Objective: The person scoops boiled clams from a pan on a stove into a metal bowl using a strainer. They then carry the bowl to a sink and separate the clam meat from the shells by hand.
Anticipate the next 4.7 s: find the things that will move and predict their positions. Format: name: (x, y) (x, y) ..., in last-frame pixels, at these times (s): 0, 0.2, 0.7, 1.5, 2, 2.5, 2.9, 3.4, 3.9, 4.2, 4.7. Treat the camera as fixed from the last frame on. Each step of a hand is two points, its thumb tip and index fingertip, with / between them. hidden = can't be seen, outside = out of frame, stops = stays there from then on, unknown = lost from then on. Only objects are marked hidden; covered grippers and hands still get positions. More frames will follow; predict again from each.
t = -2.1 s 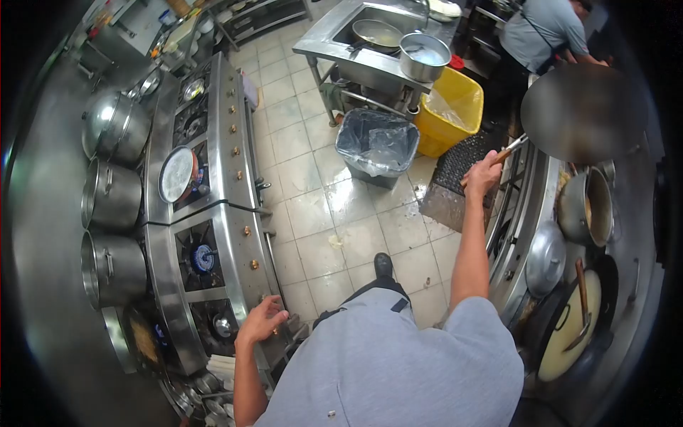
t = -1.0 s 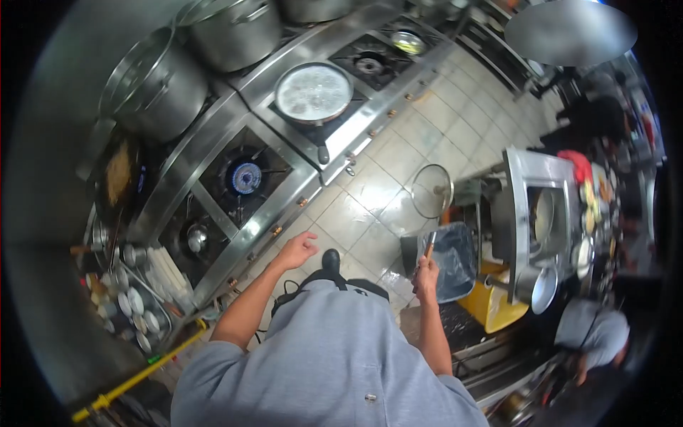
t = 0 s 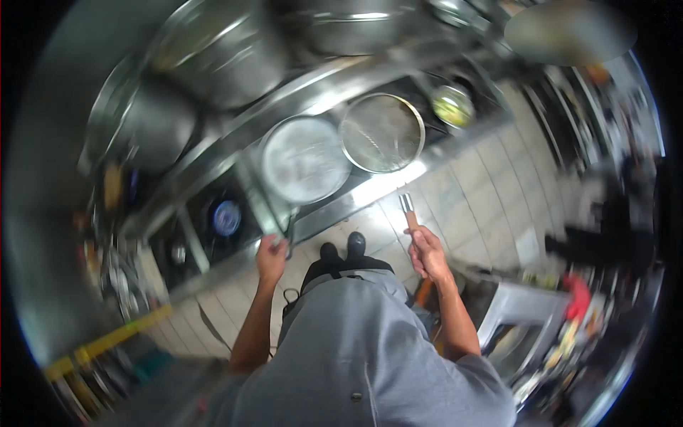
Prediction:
wire mesh strainer with wooden handle: (383, 136) (499, 173) (544, 324) (308, 131) (322, 107) (530, 177) (545, 221) (522, 189) (538, 162) (521, 140) (425, 133)
stainless steel mixing bowl: (454, 11) (454, 11) (454, 11) (454, 11) (454, 11) (454, 11) (454, 11) (447, 12) (485, 21) (408, 128) (244, 299)
left hand: (283, 243)/(274, 238) (287, 228)/(283, 220) (363, 231)/(366, 219) (291, 240)/(279, 232) (296, 248)/(284, 236) (459, 133)/(467, 121) (471, 32)/(468, 25) (466, 22)/(465, 17) (500, 44)/(500, 41) (430, 182)/(434, 175) (260, 323)/(255, 319)
right hand: (414, 229)/(404, 235) (482, 262)/(493, 251) (492, 364)/(512, 356) (388, 191)/(381, 167) (402, 188)/(401, 167) (498, 239)/(496, 238) (509, 266)/(504, 266) (502, 238)/(496, 241) (513, 221)/(508, 226) (512, 216)/(506, 213) (457, 230)/(452, 220)

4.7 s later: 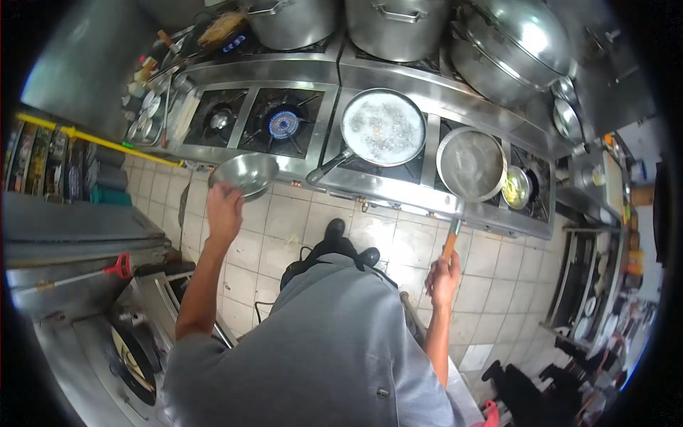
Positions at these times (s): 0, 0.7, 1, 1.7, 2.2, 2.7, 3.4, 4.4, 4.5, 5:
wire mesh strainer with wooden handle: (472, 165) (395, 104) (381, 121) (361, 121) (364, 115) (366, 92) (397, 79) (360, 119) (358, 117) (374, 114)
stainless steel mixing bowl: (244, 175) (247, 222) (242, 211) (243, 175) (269, 124) (337, 110) (335, 110) (253, 155) (255, 152) (280, 135)
batch of boiled clams: hidden hidden hidden (345, 125) (361, 111) (360, 86) (326, 110) (253, 156) (255, 153) (275, 136)
left hand: (241, 199)/(240, 193) (223, 233)/(221, 222) (216, 225)/(217, 211) (215, 185)/(215, 177) (238, 134)/(235, 131) (305, 105)/(303, 105) (297, 118)/(296, 117) (226, 167)/(224, 166) (227, 165)/(224, 163) (246, 145)/(246, 141)
right hand: (443, 256)/(444, 247) (432, 174)/(439, 159) (408, 184)/(408, 182) (368, 181)/(367, 184) (368, 183)/(365, 181) (365, 188)/(369, 182) (391, 178)/(402, 172) (377, 180)/(374, 181) (372, 181)/(369, 181) (377, 186)/(375, 183)

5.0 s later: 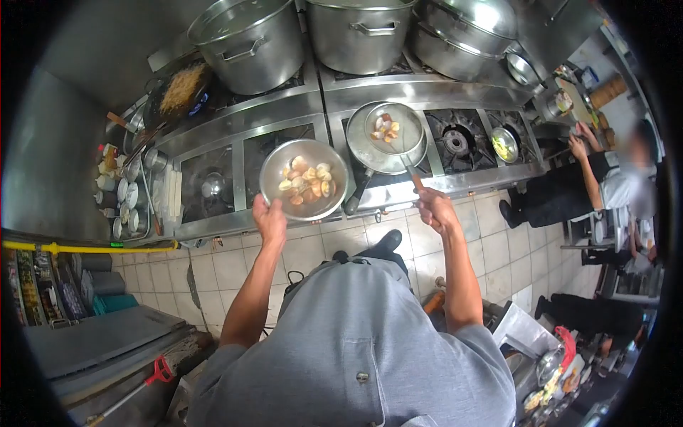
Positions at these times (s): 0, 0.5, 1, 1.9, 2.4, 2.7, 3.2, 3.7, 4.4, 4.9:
wire mesh strainer with wooden handle: (393, 129) (377, 111) (396, 110) (377, 133) (370, 120) (378, 110) (403, 121) (379, 137) (401, 125) (379, 142)
stainless steel mixing bowl: (303, 179) (344, 145) (325, 162) (290, 212) (327, 172) (330, 166) (297, 200) (276, 232) (295, 210) (285, 208)
batch of boiled clams: (306, 180) (345, 150) (327, 164) (294, 214) (329, 176) (333, 169) (300, 203) (280, 233) (300, 211) (290, 210)
left hand: (278, 200)/(276, 197) (317, 157)/(313, 159) (299, 182)/(296, 175) (270, 234)/(266, 230) (304, 187)/(300, 185) (308, 184)/(306, 184) (274, 222)/(268, 219) (259, 255)/(254, 255) (273, 234)/(267, 233) (263, 232)/(256, 227)
right hand: (421, 192)/(416, 191) (431, 210)/(434, 193) (448, 162)/(447, 150) (407, 189)/(405, 191) (425, 213)/(421, 200) (428, 211)/(431, 193) (462, 168)/(459, 157) (426, 186)/(424, 188) (460, 158)/(458, 149) (423, 193)/(420, 197)

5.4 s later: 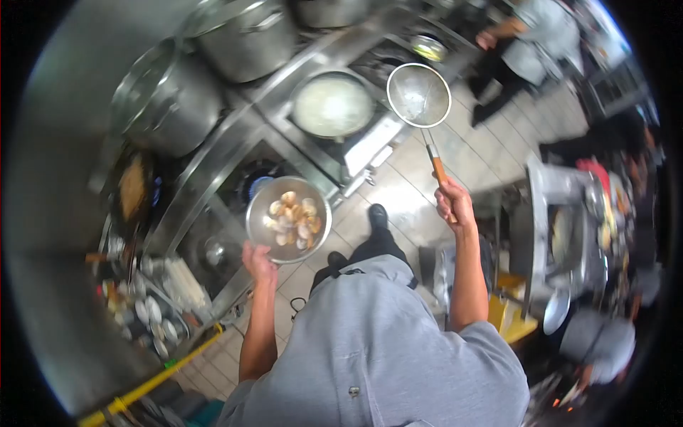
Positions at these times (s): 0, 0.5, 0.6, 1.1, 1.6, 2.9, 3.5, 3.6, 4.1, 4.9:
wire mesh strainer with wooden handle: (418, 96) (577, 204) (575, 204) (543, 222) (340, 244) (120, 235) stops
stainless steel mixing bowl: (288, 219) (290, 259) (289, 269) (296, 306) (249, 364) (189, 386) (189, 371) (195, 372) (212, 366) (260, 286)
batch of boiled clams: (293, 221) (297, 259) (296, 269) (303, 303) (252, 363) (190, 383) (194, 369) (199, 371) (217, 365) (263, 286)
left hand: (264, 248)/(257, 241) (269, 286)/(262, 276) (270, 297)/(263, 290) (281, 334)/(271, 327) (250, 383)/(245, 380) (198, 405)/(194, 401) (186, 386)/(180, 371) (190, 387)/(185, 372) (205, 383)/(200, 367) (239, 312)/(233, 297)
right hand: (444, 181)/(435, 177) (544, 252)/(563, 235) (540, 253)/(559, 236) (545, 263)/(553, 246) (381, 316)/(382, 315) (170, 329)/(175, 326) (277, 263)/(279, 259) (278, 259)/(279, 255) (278, 262)/(280, 260) (424, 282)/(422, 285)

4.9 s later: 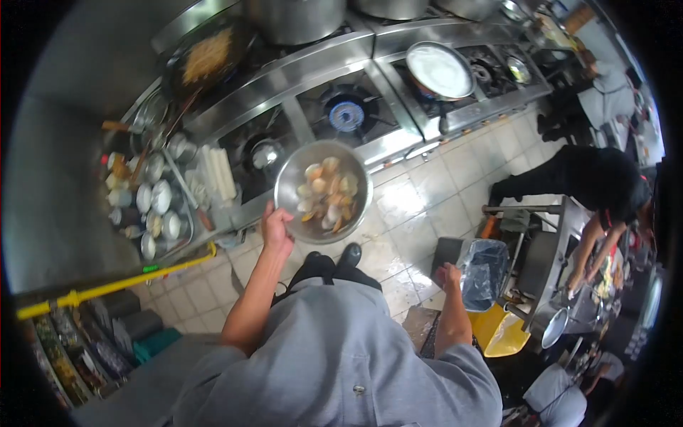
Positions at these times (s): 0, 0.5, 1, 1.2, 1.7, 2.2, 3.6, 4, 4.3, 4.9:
stainless steel mixing bowl: (323, 192) (361, 205) (417, 191) (428, 187) (437, 185) (434, 183) (432, 178) (485, 166) (525, 174) (554, 190)
batch of boiled clams: (327, 194) (367, 208) (420, 191) (431, 188) (439, 188) (437, 187) (435, 181) (487, 168) (525, 177) (554, 190)
brass stove knob: hidden (446, 142) (442, 142) (451, 141) (461, 139) (466, 138) (494, 133) (500, 131) hidden hidden
left hand: (287, 213)/(285, 195) (335, 205)/(336, 186) (411, 184)/(407, 167) (424, 182)/(418, 165) (435, 179)/(426, 161) (432, 177)/(423, 160) (430, 170)/(418, 152) (475, 156)/(468, 140) (513, 160)/(511, 149) (549, 163)/(553, 162)
right hand: (447, 261)/(443, 263) (446, 154)/(445, 155) (438, 140)/(435, 143) (445, 138)/(437, 141) (447, 137)/(437, 143) (445, 137)/(436, 142) (446, 138)/(440, 142) (473, 209)/(469, 210) (519, 239)/(516, 237) (548, 249)/(545, 249)

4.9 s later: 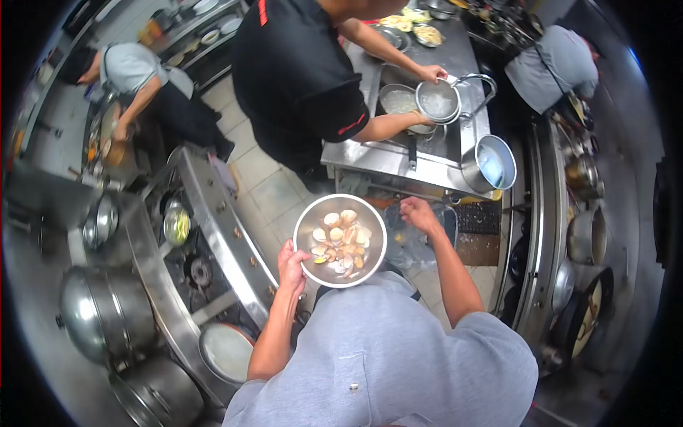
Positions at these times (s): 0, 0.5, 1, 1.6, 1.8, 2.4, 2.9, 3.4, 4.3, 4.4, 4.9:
stainless steel mixing bowl: (339, 240) (352, 228) (349, 226) (373, 125) (372, 118) (399, 106) (389, 104) (392, 102) (381, 69) (383, 68) (385, 101)
batch of boiled clams: (340, 241) (350, 231) (346, 228) (369, 128) (369, 121) (389, 104) (378, 106) (388, 98) (387, 104) stops
left hand: (307, 254)/(303, 246) (315, 220)/(316, 209) (317, 214)/(318, 203) (343, 121)/(344, 112) (342, 113)/(340, 105) (370, 105)/(369, 97) (357, 101)/(355, 94) (364, 103)/(362, 95) (376, 62)/(372, 61) (378, 67)/(379, 65) (355, 102)/(354, 91)
right hand: (403, 205)/(401, 204) (437, 180)/(434, 174) (412, 127)/(407, 124) (424, 130)/(426, 128) (423, 130)/(425, 131) (386, 115)/(402, 98) (386, 105)/(391, 104) (412, 100)/(427, 91) (354, 74)/(372, 72) (360, 71)/(370, 68) (402, 103)/(398, 90)

